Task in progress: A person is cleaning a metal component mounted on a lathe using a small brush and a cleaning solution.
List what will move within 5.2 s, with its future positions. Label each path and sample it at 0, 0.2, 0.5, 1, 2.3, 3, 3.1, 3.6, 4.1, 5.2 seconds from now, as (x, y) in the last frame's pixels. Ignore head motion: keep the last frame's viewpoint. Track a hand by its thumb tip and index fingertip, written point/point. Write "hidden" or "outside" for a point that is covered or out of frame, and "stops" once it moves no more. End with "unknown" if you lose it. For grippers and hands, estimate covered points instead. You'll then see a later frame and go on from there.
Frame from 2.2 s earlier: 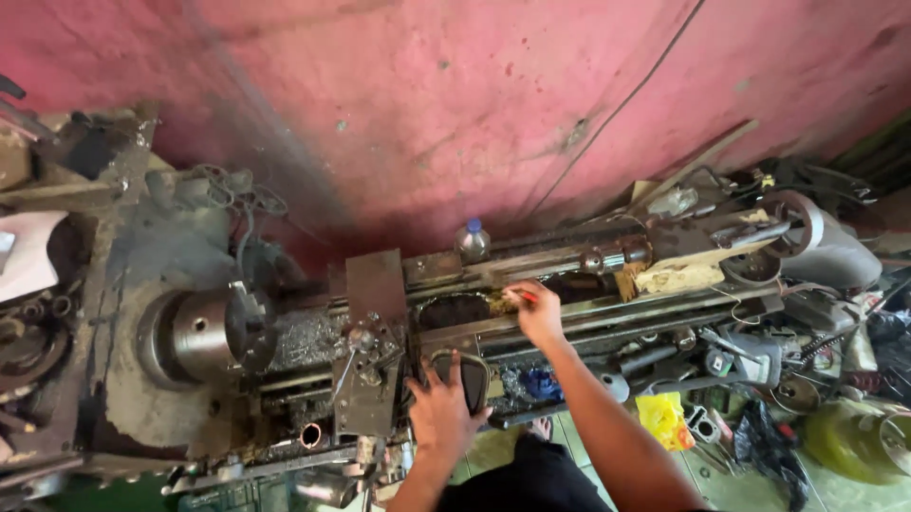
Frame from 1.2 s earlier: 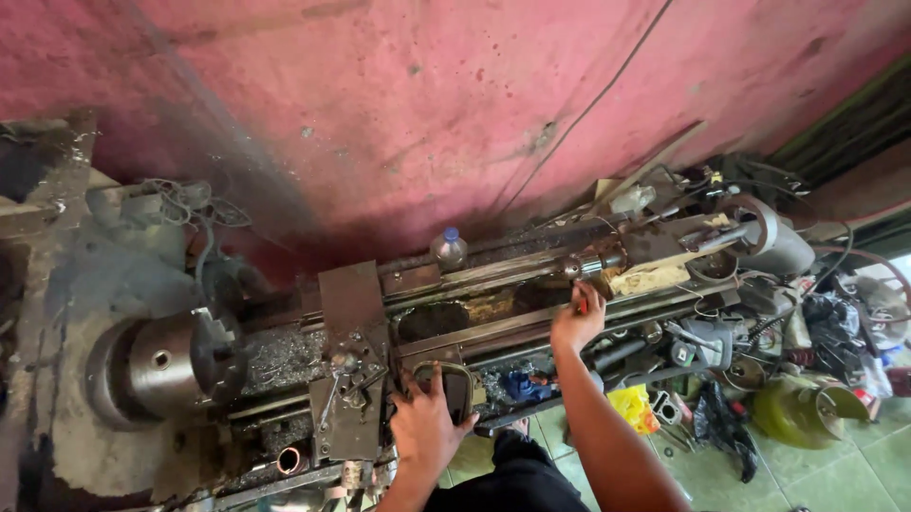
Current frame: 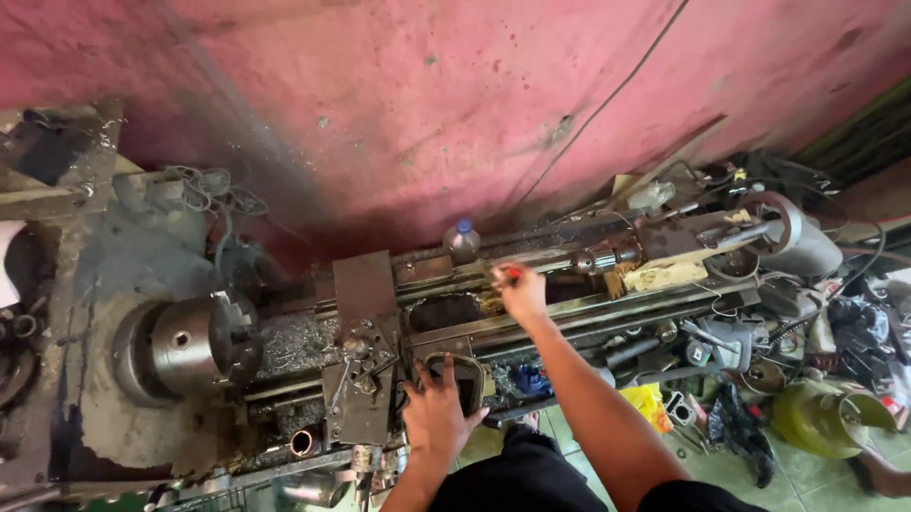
small paintbrush with red-tipped wooden handle: (504, 274) (542, 250) (470, 271) (521, 232) (494, 250) (498, 254) (519, 242) (474, 268) hidden (512, 235)
right hand: (494, 275)/(494, 270) (538, 258)/(540, 258) (465, 274)/(468, 284) (520, 233)/(525, 241) (494, 254)/(490, 259) (500, 262)/(491, 258) (523, 251)/(520, 254) (472, 264)/(466, 268) (530, 263)/(532, 261) (517, 249)/(518, 246)

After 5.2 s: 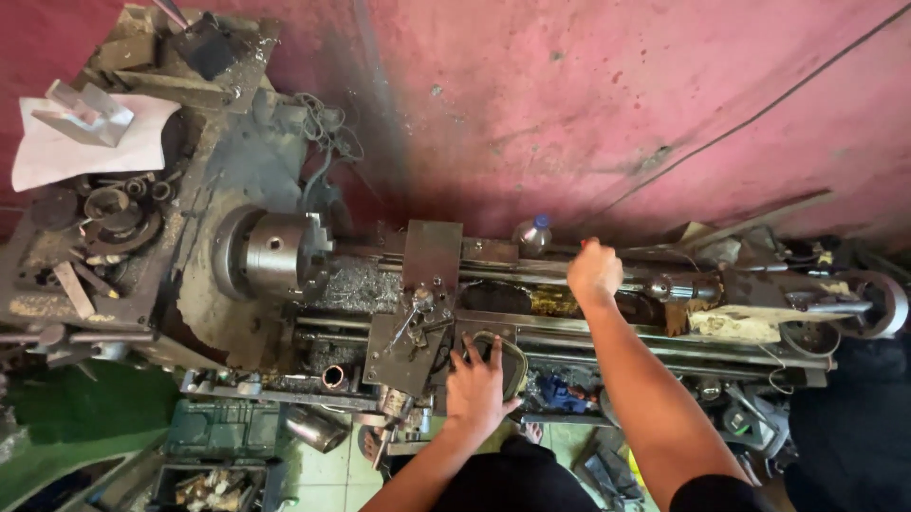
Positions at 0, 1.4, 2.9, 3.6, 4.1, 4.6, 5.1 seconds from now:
small paintbrush with red-tipped wooden handle: (585, 243) hidden (547, 261) (545, 281) (520, 294) (577, 295) (567, 293)
right hand: (586, 258)/(587, 256) (647, 251)/(655, 241) (549, 262)/(540, 264) (545, 285)/(544, 279) (522, 303)/(517, 294) (575, 297)/(572, 288) (564, 298)/(566, 289)

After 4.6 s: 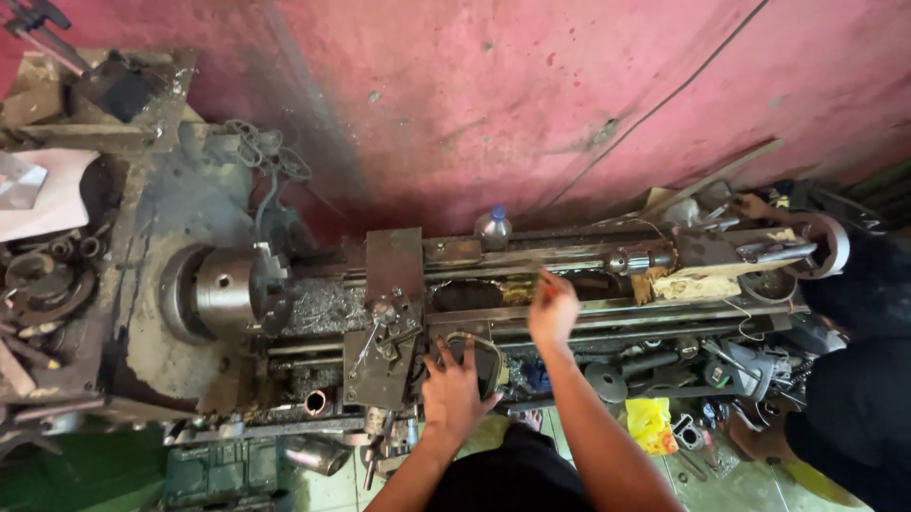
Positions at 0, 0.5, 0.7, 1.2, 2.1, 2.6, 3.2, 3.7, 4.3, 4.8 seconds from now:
small paintbrush with red-tipped wooden handle: (544, 280) (534, 279) (608, 287) (579, 281) (591, 276) (612, 281) (583, 280) (528, 289) (583, 285) (576, 278)
right hand: (542, 283)/(539, 273) (532, 285)/(534, 275) (608, 282)/(613, 279) (578, 284)/(581, 277) (587, 285)/(593, 278) (606, 279)/(613, 275) (584, 283)/(585, 276) (526, 290)/(523, 282) (586, 286)/(580, 282) (579, 277)/(572, 277)

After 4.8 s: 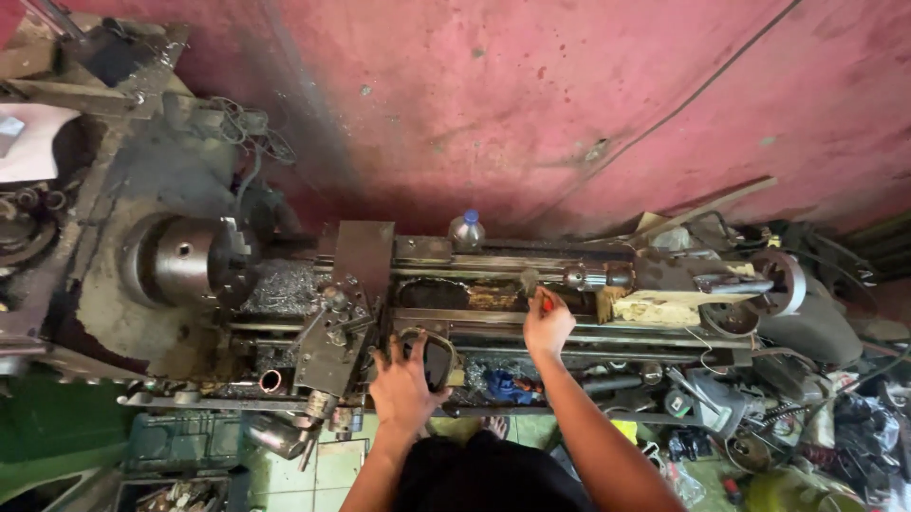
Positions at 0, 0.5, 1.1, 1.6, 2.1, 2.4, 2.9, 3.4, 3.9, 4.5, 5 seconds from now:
small paintbrush with red-tipped wooden handle: (539, 292) (494, 293) (534, 283) (545, 265) (481, 267) (527, 269) (526, 281) (534, 286) (541, 290) (545, 292) (479, 288)
square plastic container of dark liquid: (426, 363) (420, 366) (418, 367) (416, 366) (416, 369) (417, 367) (421, 367) (423, 368) (428, 369) (397, 386) (327, 408)
left hand: (452, 393)/(422, 333) (450, 397)/(415, 333) (444, 404)/(417, 334) (445, 404)/(419, 332) (445, 405)/(418, 332) (447, 407)/(421, 329) (447, 406)/(424, 332) (447, 406)/(426, 333) (453, 407)/(432, 334) (426, 426)/(401, 348) (353, 436)/(305, 375)
right hand: (541, 291)/(536, 290) (492, 295)/(490, 291) (531, 300)/(524, 280) (541, 271)/(537, 276) (484, 265)/(480, 266) (516, 290)/(514, 288) (525, 282)/(524, 275) (529, 297)/(529, 285) (534, 293)/(536, 282) (545, 292)/(548, 299) (480, 294)/(483, 290)

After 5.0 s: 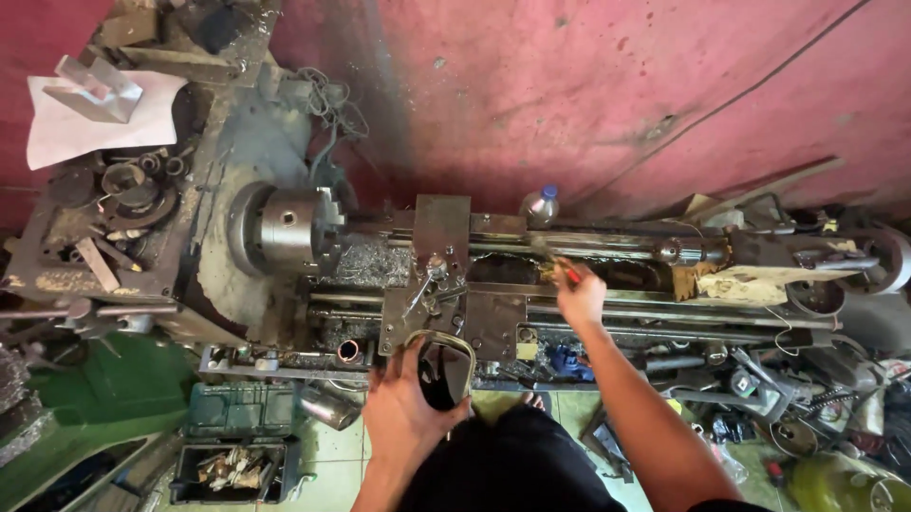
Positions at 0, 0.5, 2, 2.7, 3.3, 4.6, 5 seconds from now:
small paintbrush with red-tipped wooden handle: (557, 262) (635, 269) (570, 267) (584, 273) (566, 308) (554, 289) (556, 276)
square plastic container of dark liquid: (441, 371) (501, 351) (518, 321) (524, 318) (525, 319) (509, 340) (452, 383)
left hand: (467, 398)/(419, 339) (522, 384)/(492, 319) (547, 350)/(494, 288) (551, 348)/(500, 294) (529, 356)/(505, 290) (526, 376)/(484, 309) (481, 419)/(417, 353)
right hand: (558, 268)/(559, 264) (638, 263)/(634, 268) (572, 273)/(564, 264) (583, 274)/(577, 271) (568, 308)/(561, 302) (573, 276)/(573, 277) (571, 269)/(566, 269)

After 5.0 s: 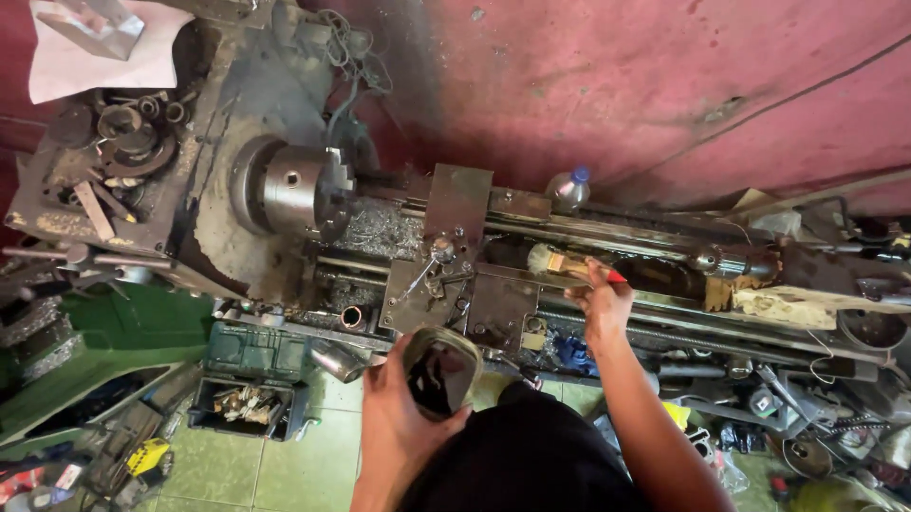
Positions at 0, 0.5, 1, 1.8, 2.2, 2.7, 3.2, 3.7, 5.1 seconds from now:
small paintbrush with red-tipped wooden handle: (572, 267) (544, 227) (539, 225) (519, 229) (622, 254) (587, 228) (513, 209) (574, 257) (551, 255)
square plastic container of dark liquid: (440, 373) (417, 346) (420, 338) (421, 337) (422, 334) (423, 335) (422, 335) (430, 348) (454, 356)
left hand: (465, 413)/(407, 337) (447, 375)/(389, 321) (451, 365)/(390, 319) (449, 366)/(395, 317) (450, 362)/(396, 314) (455, 365)/(392, 316) (454, 364)/(394, 319) (457, 374)/(405, 333) (477, 391)/(428, 347)
right hand: (589, 262)/(584, 261) (546, 221)/(548, 220) (541, 227)/(540, 224) (534, 236)/(510, 231) (622, 262)/(616, 252) (592, 223)/(592, 226) (513, 209)/(512, 208) (579, 252)/(578, 253) (574, 246)/(571, 255)

